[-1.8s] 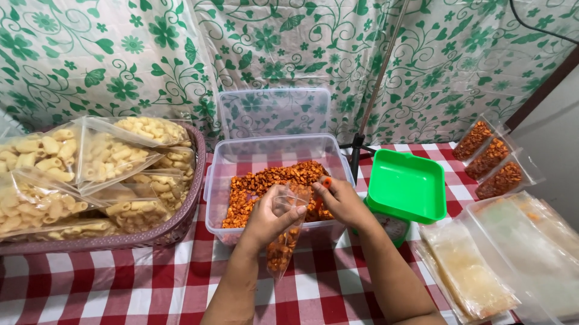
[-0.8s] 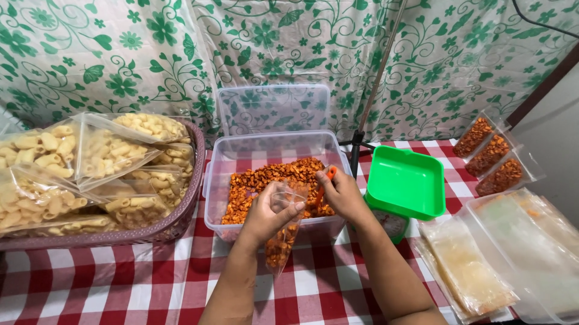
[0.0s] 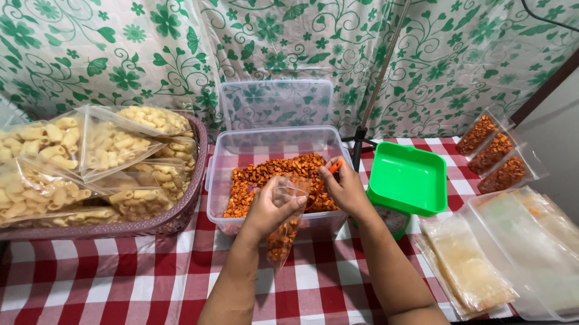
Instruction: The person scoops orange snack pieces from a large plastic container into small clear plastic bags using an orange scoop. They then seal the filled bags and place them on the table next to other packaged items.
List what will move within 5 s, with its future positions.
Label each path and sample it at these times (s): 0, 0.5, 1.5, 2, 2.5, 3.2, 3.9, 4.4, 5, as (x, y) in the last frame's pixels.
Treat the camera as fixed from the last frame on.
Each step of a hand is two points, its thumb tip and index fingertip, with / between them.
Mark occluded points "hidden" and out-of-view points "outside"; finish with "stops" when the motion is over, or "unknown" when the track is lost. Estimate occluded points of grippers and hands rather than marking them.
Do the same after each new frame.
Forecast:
small clear snack bag: (286, 219) (285, 222) (307, 207) (300, 206) (292, 201) (277, 171) (273, 181) stops
orange plastic scoop: (326, 176) (323, 182) (363, 135) (317, 164) (334, 148) (307, 190) (302, 193) (297, 194) (310, 193)
left hand: (307, 199)/(296, 187) (307, 199)/(294, 189) (334, 191)/(304, 171) (324, 180)/(293, 167) (314, 173)/(290, 167) (304, 167)/(264, 145) (294, 176)/(267, 157) (287, 171)/(257, 155) (289, 172)/(261, 155)
right hand: (321, 168)/(324, 172) (324, 166)/(319, 171) (390, 102)/(384, 103) (318, 171)/(310, 166) (347, 168)/(337, 166) (309, 195)/(300, 187) (305, 187)/(305, 192) (304, 189)/(301, 195) (313, 174)/(307, 187)

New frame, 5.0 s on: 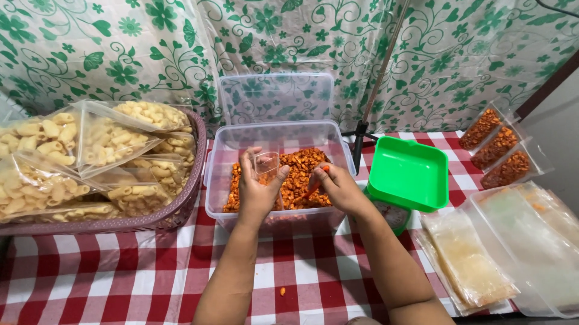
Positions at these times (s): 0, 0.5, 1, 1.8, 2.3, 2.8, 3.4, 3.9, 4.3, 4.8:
small clear snack bag: (269, 175) (270, 175) (270, 175) (269, 175) (271, 175) (271, 175) (274, 163) (273, 165) (281, 167) (291, 170)
orange plastic scoop: (309, 188) (324, 180) (323, 178) (323, 175) (323, 175) (321, 177) (322, 176) (327, 172) (339, 165) (356, 122)
left hand: (288, 167)/(259, 150) (292, 168)/(262, 149) (290, 168)/(263, 150) (290, 167)/(263, 153) (291, 168)/(264, 155) (291, 168)/(265, 156) (290, 149)/(270, 136) (283, 142)/(266, 131) (297, 163)/(278, 148) (316, 166)/(281, 147)
right hand: (313, 168)/(307, 182) (329, 157)/(322, 171) (326, 162)/(325, 161) (323, 164)/(323, 162) (322, 165)/(320, 164) (320, 167)/(318, 166) (319, 167)/(318, 167) (325, 162)/(323, 162) (352, 146)/(353, 144) (382, 97)/(382, 97)

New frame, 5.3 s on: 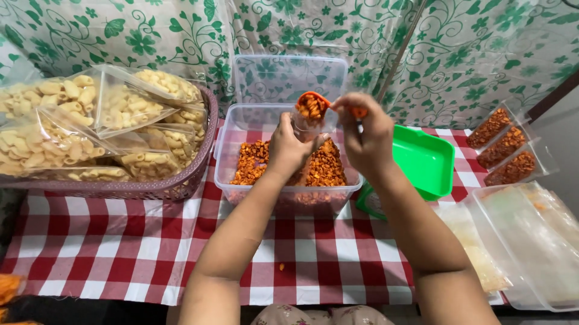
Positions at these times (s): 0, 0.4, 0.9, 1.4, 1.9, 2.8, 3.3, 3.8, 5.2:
small clear snack bag: (305, 141) (298, 144) (281, 152) (282, 153) (281, 152) (286, 149) (306, 149) (301, 143) (321, 125)
orange plastic scoop: (329, 107) (318, 111) (318, 161) (322, 158) (329, 160) (344, 136) (355, 92) (336, 99) (323, 179)
left hand: (327, 138)/(299, 121) (322, 135)/(296, 121) (303, 148)/(280, 133) (304, 158)/(279, 137) (303, 156)/(280, 139) (310, 144)/(286, 129) (334, 138)/(310, 120) (328, 135)/(302, 119) (337, 132)/(305, 88)
right hand: (342, 106)/(335, 106) (324, 152)/(311, 156) (316, 160)/(312, 159) (316, 157)/(316, 165) (329, 142)/(324, 153) (360, 129)/(363, 126) (372, 86)/(370, 85) (342, 138)/(332, 137) (311, 150)/(321, 118)

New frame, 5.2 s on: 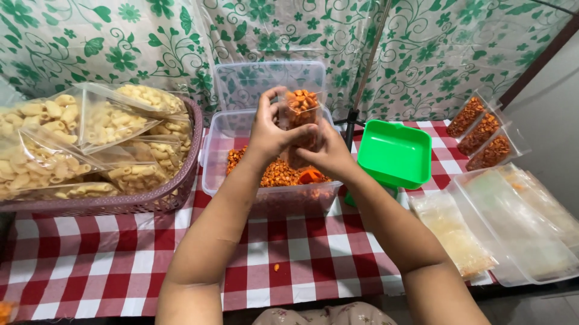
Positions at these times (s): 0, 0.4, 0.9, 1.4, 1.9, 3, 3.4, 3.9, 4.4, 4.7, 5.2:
small clear snack bag: (302, 125) (291, 126) (290, 123) (289, 123) (291, 124) (292, 130) (291, 132) (293, 133) (319, 176) (338, 229) (334, 229)
left hand: (317, 130)/(284, 91) (313, 127)/(304, 112) (316, 123)/(303, 109) (314, 120)/(302, 109) (313, 122)/(303, 109) (311, 125)/(301, 116) (308, 122)/(300, 117) (318, 123)/(305, 118) (342, 184)/(328, 158) (355, 248)/(349, 215) (344, 239)/(337, 218)
right hand: (295, 150)/(302, 118) (281, 167)/(286, 149) (281, 162)/(288, 152) (281, 168)/(286, 154) (286, 152)/(297, 150) (289, 148)/(290, 133) (287, 144)/(291, 112) (292, 150)/(294, 105) (318, 197)/(322, 146) (336, 248)/(340, 207) (338, 239)/(341, 211)

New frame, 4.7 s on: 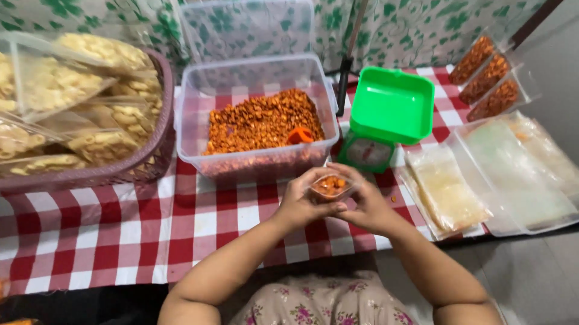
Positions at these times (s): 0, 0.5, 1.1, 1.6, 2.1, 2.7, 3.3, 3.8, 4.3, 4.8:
small clear snack bag: (329, 189) (325, 190) (328, 185) (331, 183) (322, 186) (339, 193) (343, 199) (444, 69) (417, 101) (416, 103)
left hand: (347, 208)/(340, 173) (336, 198)/(328, 177) (332, 194)/(328, 171) (335, 184)/(332, 166) (335, 193)/(333, 176) (344, 189)/(343, 179) (341, 190)/(338, 185) (283, 199)/(285, 185) (273, 208)/(277, 199) (273, 207)/(276, 199)
right hand: (327, 209)/(330, 166) (329, 199)/(332, 170) (337, 191)/(337, 168) (337, 187)/(339, 165) (334, 188)/(335, 172) (340, 196)/(342, 174) (345, 195)/(349, 195) (496, 54)/(506, 76) (458, 90)/(460, 111) (460, 119)/(452, 121)

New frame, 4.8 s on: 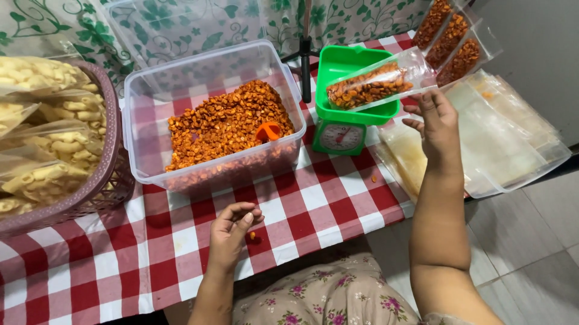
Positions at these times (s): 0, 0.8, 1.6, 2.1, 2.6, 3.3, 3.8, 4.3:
small clear snack bag: (380, 84) (418, 57) (284, 201) (281, 205) (282, 208) stops
left hand: (250, 217)/(252, 207) (243, 210)/(246, 201) (279, 203)/(276, 191) (260, 201)/(276, 197) (277, 204)/(278, 200) stops
right hand: (424, 95)/(418, 97) (469, 43)/(467, 32) (286, 202)/(284, 189) (287, 196)/(284, 197) (284, 206)/(285, 183) (285, 202)/(287, 187) (284, 204)/(297, 192) (287, 205)/(297, 184)

